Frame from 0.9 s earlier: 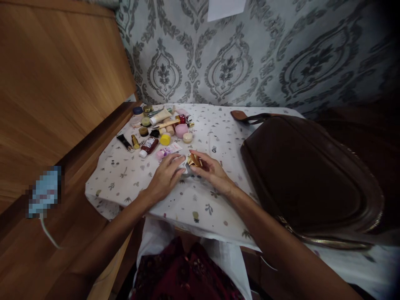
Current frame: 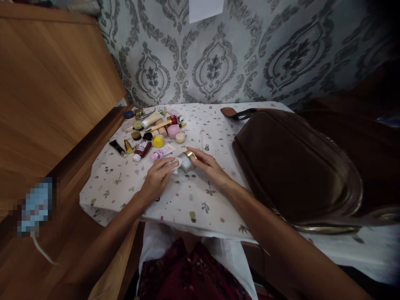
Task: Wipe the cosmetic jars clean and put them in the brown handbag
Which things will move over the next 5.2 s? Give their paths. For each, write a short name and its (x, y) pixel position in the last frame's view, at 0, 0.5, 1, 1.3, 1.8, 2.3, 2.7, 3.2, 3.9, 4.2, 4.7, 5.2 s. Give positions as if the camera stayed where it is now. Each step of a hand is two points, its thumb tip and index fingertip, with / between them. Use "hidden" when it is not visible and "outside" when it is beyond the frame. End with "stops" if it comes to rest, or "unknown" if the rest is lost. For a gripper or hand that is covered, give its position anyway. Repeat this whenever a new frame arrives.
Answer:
frosted glass jar with gold lid: (187, 161) (188, 161) (187, 162) (189, 164) (189, 165) (188, 162) (187, 160) (188, 157) (192, 149) (195, 151) (190, 159) (189, 150)
white wipe: (177, 164) (177, 161) (175, 160) (179, 161) (178, 160) (177, 160) (177, 159) (179, 157) (183, 158) (183, 157) (172, 150) (173, 156)
left hand: (172, 169)/(181, 165) (173, 163)/(183, 158) (174, 161)/(184, 159) (177, 163)/(187, 160) (177, 162)/(188, 160) (176, 162)/(186, 159) (176, 161)/(187, 158) (176, 161)/(187, 157) (182, 164)/(194, 159) (180, 162)/(192, 162) (171, 153)/(178, 149) (175, 158)/(180, 150)
right hand: (190, 158)/(185, 147) (188, 160)/(184, 148) (190, 157)/(184, 149) (189, 155)/(184, 152) (189, 157)/(187, 155) (189, 157)/(186, 151) (190, 158)/(187, 147) (189, 160)/(189, 146) (198, 145)/(195, 153) (198, 147)/(196, 154) (196, 147)/(194, 155) (191, 155)/(195, 145)

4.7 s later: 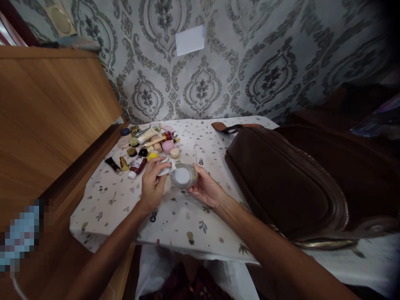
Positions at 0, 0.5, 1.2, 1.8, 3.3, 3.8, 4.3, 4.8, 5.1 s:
frosted glass jar with gold lid: (184, 176) (182, 166) (186, 172) (237, 158) (272, 167) (277, 168) hidden hidden hidden
white wipe: (166, 167) (167, 173) (170, 172) (188, 176) hidden hidden (275, 190) (172, 169) (145, 159)
left hand: (164, 171)/(171, 167) (169, 175)/(174, 167) (168, 175)/(177, 166) (185, 176)/(196, 183) (282, 180)/(310, 169) (276, 181)/(305, 167) (262, 186)/(288, 162) (168, 171)/(176, 161) (141, 160)/(149, 153)
right hand: (189, 164)/(188, 171) (184, 173)/(188, 162) (181, 179)/(186, 164) (223, 168)/(236, 146) (266, 179)/(271, 164) (274, 180)/(275, 167) (359, 129)/(346, 109) (216, 191)/(204, 193) (188, 189)/(181, 191)

